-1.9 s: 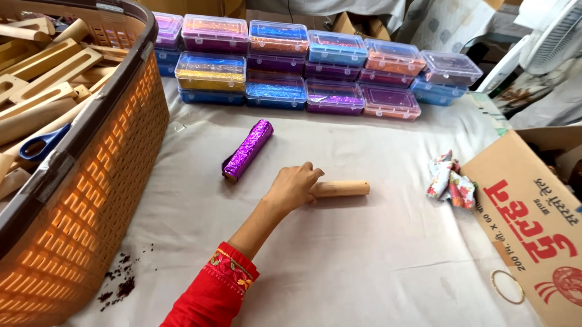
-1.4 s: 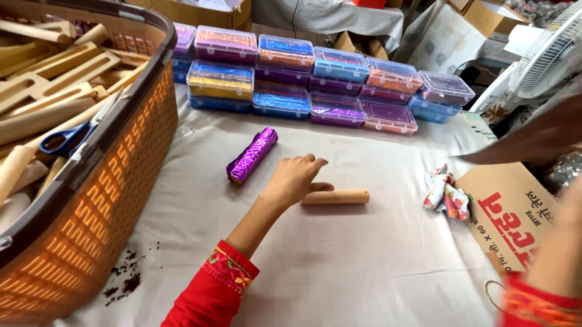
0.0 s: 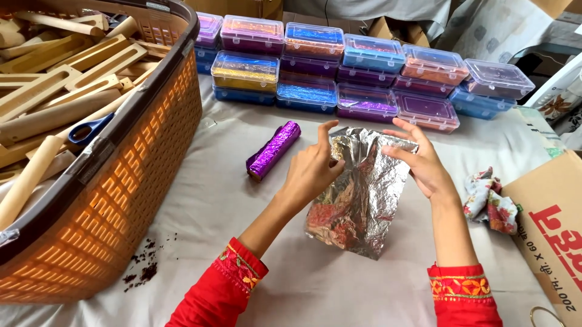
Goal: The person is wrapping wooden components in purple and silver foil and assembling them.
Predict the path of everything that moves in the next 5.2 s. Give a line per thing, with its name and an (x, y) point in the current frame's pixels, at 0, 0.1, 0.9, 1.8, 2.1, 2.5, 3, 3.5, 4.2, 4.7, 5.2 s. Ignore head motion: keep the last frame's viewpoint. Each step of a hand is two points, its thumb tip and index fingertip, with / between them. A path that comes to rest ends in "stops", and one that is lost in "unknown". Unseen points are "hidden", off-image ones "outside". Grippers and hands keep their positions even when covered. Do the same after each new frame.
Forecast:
wooden cylinder: hidden hidden (385, 199) (409, 189) (390, 175) (375, 180) (344, 217) (342, 221) (347, 226) (349, 215) hidden
silver and brown foil sheet: (358, 191) (357, 193) (335, 179) (340, 194) (327, 191) (340, 198) (341, 196) (338, 182) (337, 190) (338, 182) (339, 183)
left hand: (341, 162)/(331, 121) (340, 162)/(329, 121) (312, 167)/(287, 134) (314, 182)/(317, 176) (327, 192)/(327, 181) (331, 202)/(329, 181) (327, 182)/(326, 172) (334, 223)/(338, 211) (327, 257)/(340, 197) (330, 229)/(334, 207) (330, 224)/(333, 206)
right hand: (388, 149)/(393, 122) (386, 151)/(393, 123) (389, 196)/(382, 167) (420, 202)/(417, 185) (406, 192)/(406, 171) (389, 197)/(387, 174) (363, 228)/(355, 209) (357, 233)/(345, 211) (356, 232)/(346, 214) (354, 214)/(349, 207) (354, 214)/(348, 209)

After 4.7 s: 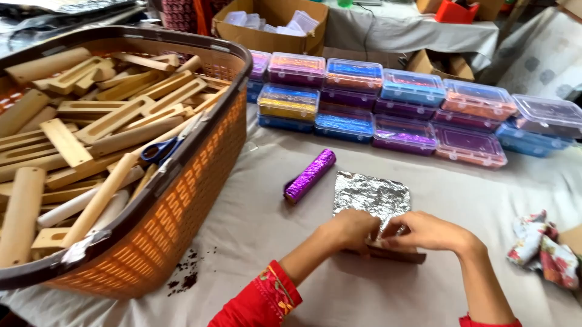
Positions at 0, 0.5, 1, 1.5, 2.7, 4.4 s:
left hand: (365, 258)/(371, 237) (366, 253)/(369, 235) (370, 246)/(380, 234) (363, 245)/(366, 233) (365, 243)/(369, 210) outside
right hand: (391, 245)/(386, 238) (391, 245)/(385, 239) (389, 239)/(380, 230) (390, 230)/(383, 220) (387, 241)/(383, 224) (381, 241)/(380, 223)

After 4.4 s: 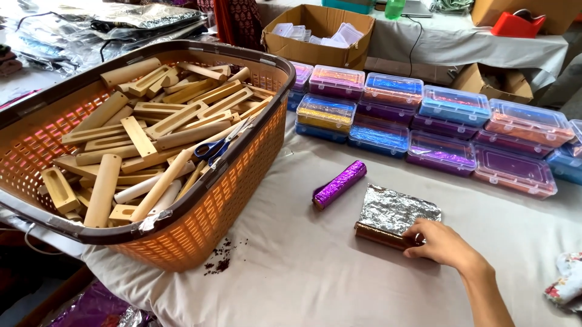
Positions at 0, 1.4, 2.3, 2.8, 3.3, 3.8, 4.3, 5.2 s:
silver and brown foil sheet: (397, 220) (403, 225) (404, 225) (408, 228) (405, 231) stops
left hand: (55, 243)/(42, 233) (384, 246)/(390, 228) (386, 241)/(387, 220) (396, 238)/(388, 218) (396, 240)/(386, 195) (395, 236)/(389, 220) (400, 230)/(395, 215) (396, 225)/(393, 223)
right hand: (405, 255)/(406, 236) (413, 252)/(412, 239) (414, 250)/(414, 234) (415, 246)/(417, 236) (413, 242)/(415, 236) (415, 243)/(420, 236) (413, 243)/(414, 218) (412, 237)/(411, 225)

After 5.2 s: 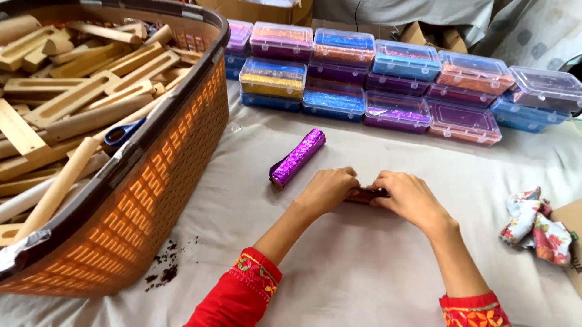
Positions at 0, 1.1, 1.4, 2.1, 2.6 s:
silver and brown foil sheet: (365, 195) (362, 173) (333, 160) (323, 154) (320, 152)
left hand: (356, 191)/(354, 190) (349, 182)/(342, 180) (327, 170)/(318, 168) (314, 158)/(312, 159) (311, 164)/(313, 156)
right hand: (374, 201)/(371, 189) (371, 180)/(367, 163) (567, 294)/(450, 269) (448, 143)/(449, 132) (493, 218)/(505, 205)

